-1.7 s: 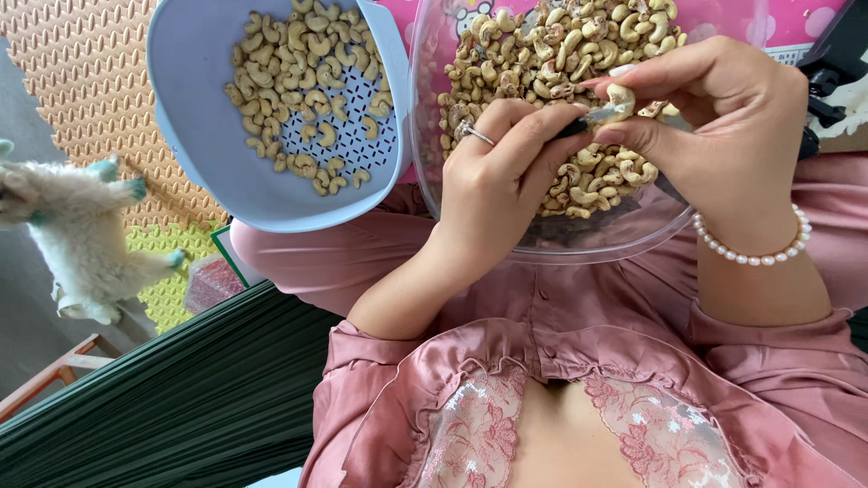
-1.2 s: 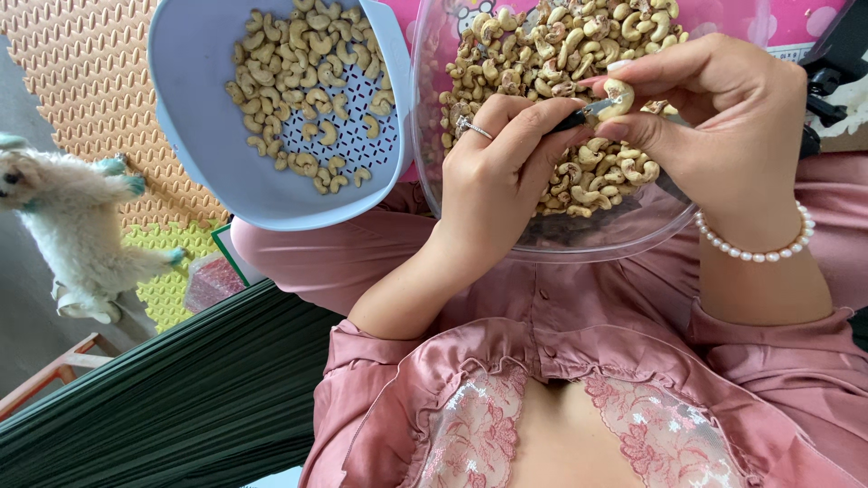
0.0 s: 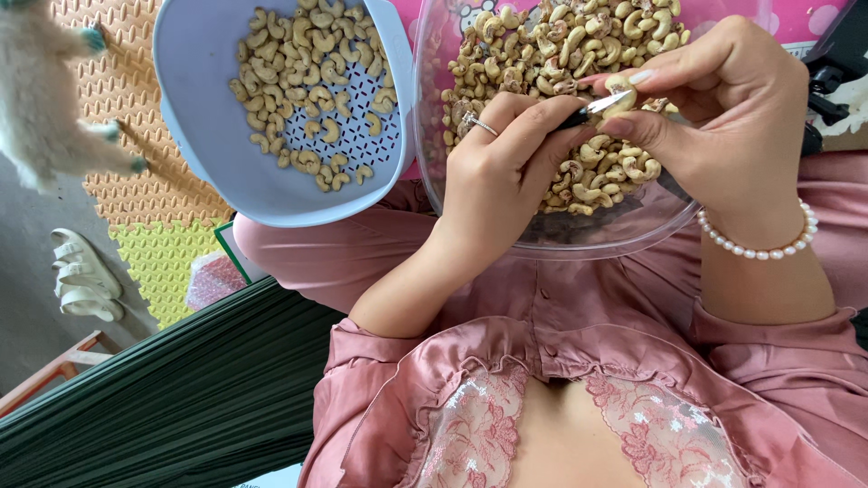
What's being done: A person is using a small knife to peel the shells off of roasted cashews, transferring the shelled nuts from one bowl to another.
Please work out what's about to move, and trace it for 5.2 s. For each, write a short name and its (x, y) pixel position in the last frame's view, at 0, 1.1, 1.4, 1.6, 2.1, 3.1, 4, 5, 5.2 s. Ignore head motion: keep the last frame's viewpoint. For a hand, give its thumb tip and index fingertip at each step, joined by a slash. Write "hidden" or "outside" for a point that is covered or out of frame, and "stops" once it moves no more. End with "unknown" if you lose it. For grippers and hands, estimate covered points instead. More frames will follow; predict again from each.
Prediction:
small black-handled knife: (583, 114) (581, 111) (580, 103) (590, 114) (590, 114) (566, 94) (356, 184) (541, 109) (541, 104)
pale cashew nut: (621, 94) (619, 94) (619, 102) (624, 94) (622, 90) (620, 84) (402, 131) hidden hidden
left hand: (573, 132)/(576, 101) (573, 129)/(571, 98) (569, 121)/(573, 89) (585, 134)/(584, 103) (584, 133)/(582, 106) (562, 112)/(555, 84) (403, 147)/(383, 128) (584, 130)/(582, 51) (575, 127)/(577, 47)
right hand: (599, 124)/(651, 85) (601, 119)/(651, 89) (602, 126)/(653, 90) (610, 121)/(660, 84) (607, 121)/(655, 84) (604, 103)/(648, 74) (623, 33)/(633, 87) (612, 129)/(597, 125) (615, 127)/(595, 119)

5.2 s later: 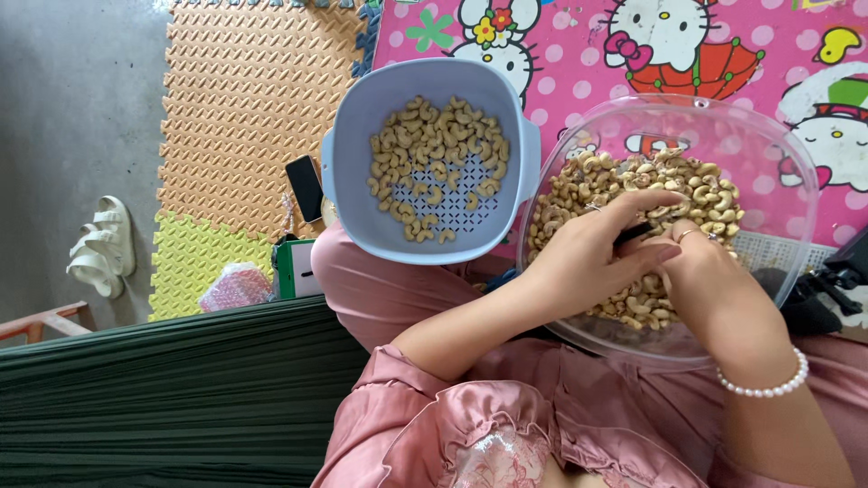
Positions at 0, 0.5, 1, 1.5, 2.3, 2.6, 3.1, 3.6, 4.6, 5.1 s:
small black-handled knife: (640, 229) (632, 219) (630, 224) (633, 239) (647, 249) (676, 244) (672, 249) (662, 240) (649, 236) (638, 243)
pale cashew nut: hidden hidden (686, 235) (676, 231) (688, 249) (705, 241) (691, 240) (688, 241) (704, 249) (670, 257)
left hand: (665, 253)/(679, 199) (658, 234)/(647, 180) (668, 247)/(652, 202) (668, 260)/(656, 250) (676, 266)/(667, 248) (670, 259)/(682, 237) (667, 263)/(678, 238) (657, 252)/(666, 231) (655, 248)/(648, 237) (663, 254)/(651, 242)
right hand: (671, 265)/(654, 254) (649, 260)/(641, 243) (698, 237)/(719, 224) (681, 243)/(685, 213) (687, 264)/(689, 227) (695, 258)/(699, 219) (677, 256)/(691, 221) (671, 257)/(687, 221) (719, 257)/(704, 252) (669, 269)/(675, 262)

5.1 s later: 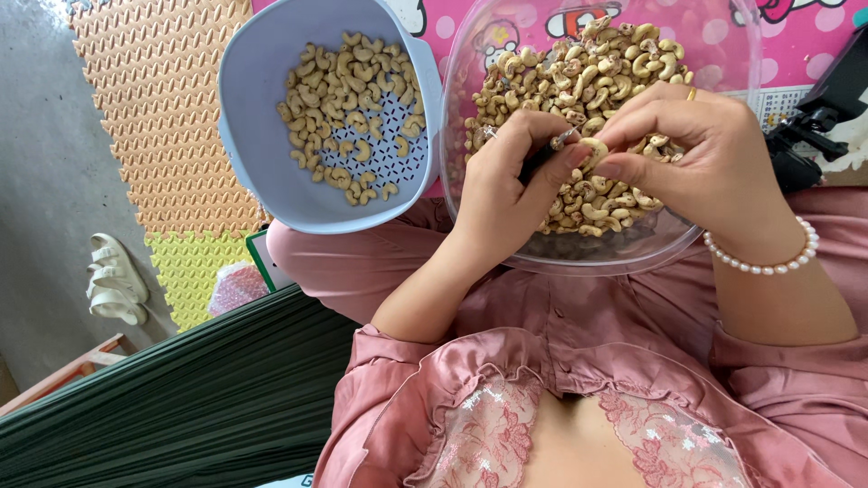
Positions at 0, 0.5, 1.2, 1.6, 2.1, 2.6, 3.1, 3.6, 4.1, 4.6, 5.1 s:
small black-handled knife: (552, 145) (584, 149) (573, 138) (582, 148) (582, 142) (577, 136) (584, 143) (584, 135) (588, 130) (587, 138) (583, 142)
pale cashew nut: (593, 150) (619, 131) (610, 143) (615, 127) (613, 122) (610, 134) (612, 122) (625, 111) (635, 93) (616, 122) (610, 125)
left hand: (580, 150)/(566, 139) (583, 157)/(578, 148) (570, 148)/(563, 140) (581, 158)/(574, 147) (584, 154)/(570, 143) (584, 149)/(570, 138) (587, 158)/(578, 143) (589, 148)/(575, 133) (593, 150)/(587, 120) (580, 154)/(579, 133) (577, 155)/(580, 135)
right hand: (596, 165)/(604, 153) (620, 151)/(633, 138) (604, 160)/(627, 146) (610, 148)/(632, 133) (607, 139)/(631, 126) (600, 142)/(624, 135) (610, 137)/(631, 128) (633, 125)/(651, 113) (643, 108)/(647, 92) (614, 141)/(629, 129) (608, 141)/(631, 132)

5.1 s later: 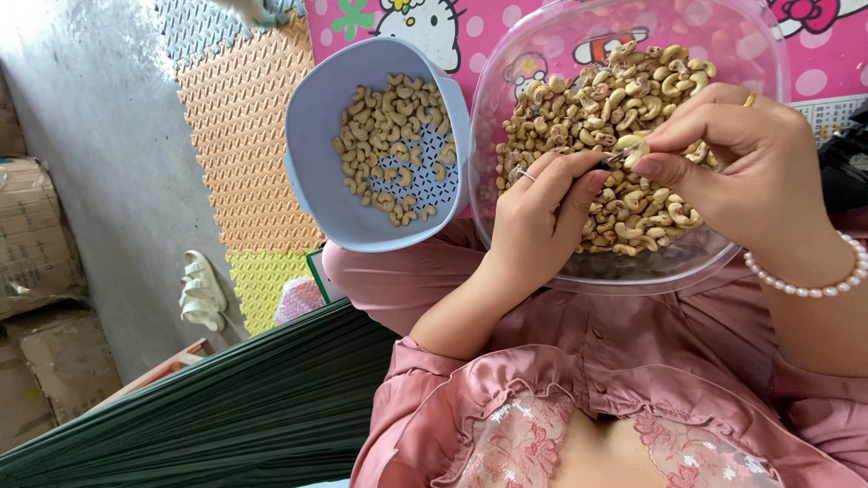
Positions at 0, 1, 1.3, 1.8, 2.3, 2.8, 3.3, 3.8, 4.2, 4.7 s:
small black-handled knife: (602, 164) (606, 155) (577, 165) (577, 161) (537, 177) (554, 184) (570, 159) (526, 149) (553, 158) (528, 163)
pale cashew nut: (632, 146) (677, 111) (671, 116) (661, 124) (616, 157) (607, 173) hidden hidden hidden hidden
left hand: (596, 177)/(599, 157) (596, 170)/(601, 154) (605, 180)/(601, 150) (604, 163)/(606, 135) (581, 165)/(588, 142) (576, 186)/(608, 158) (593, 156)/(605, 128) (549, 147)/(557, 145) (574, 161)/(563, 175) (552, 137)/(576, 183)
right hand: (630, 161)/(654, 152) (674, 129)/(654, 112) (653, 165)/(646, 151) (668, 137)/(668, 133) (624, 171)/(630, 160) (615, 183)/(624, 164) (635, 133)/(624, 125) (635, 229)/(616, 186) (655, 222)/(634, 214) (619, 150)/(637, 173)

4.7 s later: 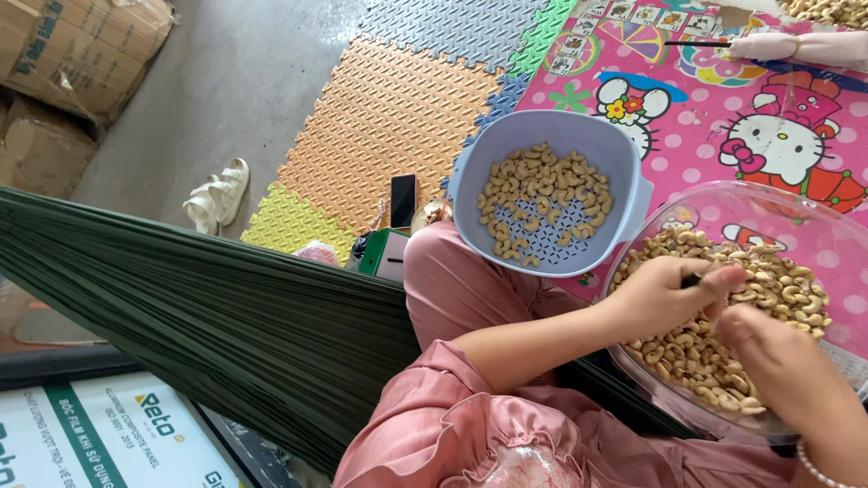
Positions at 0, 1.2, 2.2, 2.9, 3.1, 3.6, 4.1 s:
small black-handled knife: (693, 279) (524, 169) (694, 252) (699, 273) (711, 277) (743, 289) (759, 305)
handful of cashews: hidden (867, 346) (828, 320) hidden hidden hidden hidden
pale cashew nut: hidden hidden hidden hidden (781, 320) (806, 321) (799, 326)
left hand: (739, 272)/(716, 317) (547, 152)/(557, 130) (735, 245)/(731, 293) (751, 267)/(739, 300) (753, 282)/(744, 273) (738, 290)/(732, 287) (756, 314)/(756, 295)
right hand: (731, 320)/(724, 348) outside (842, 341)/(817, 262) (781, 318)/(756, 293) (767, 319)/(775, 304) (799, 320)/(810, 309) (786, 333)/(800, 316)

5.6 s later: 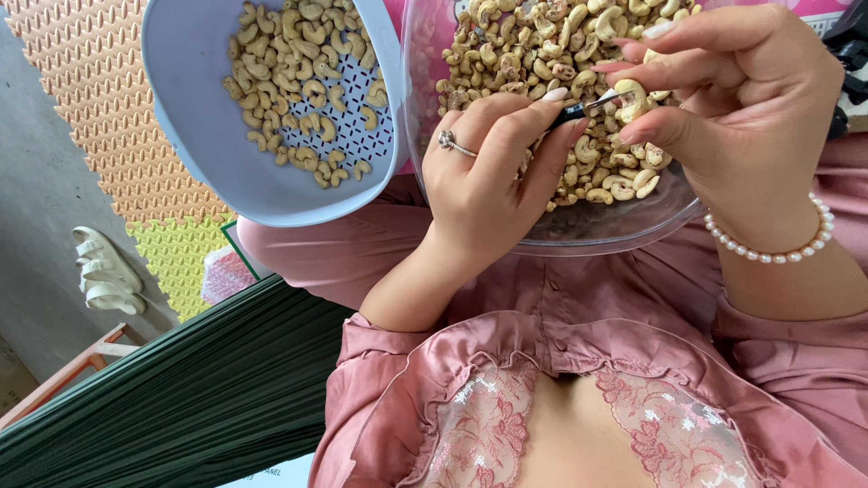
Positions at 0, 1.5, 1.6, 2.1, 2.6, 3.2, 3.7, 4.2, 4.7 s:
small black-handled knife: (576, 111) (570, 122) (567, 119) (575, 113) (578, 116) (579, 119) (585, 120) (581, 128) (579, 132)
pale cashew nut: (632, 98) (637, 96) (638, 96) (636, 97) (637, 100) (634, 116) (639, 119) (636, 129) (635, 132)
left hand: (575, 122)/(555, 108) (569, 135)/(566, 123) (568, 131)/(557, 116) (573, 127)/(552, 109) (577, 130)/(566, 116) (577, 133)/(566, 118) (587, 132)/(570, 108) (583, 142)/(567, 129) (584, 145)/(566, 141)
right hand: (627, 136)/(664, 46) (642, 116)/(677, 54) (641, 116)/(677, 54) (640, 116)/(677, 53) (646, 116)/(676, 54) (621, 129)/(618, 94) (622, 127)/(632, 104) (622, 141)/(629, 116) (618, 137)/(626, 121)

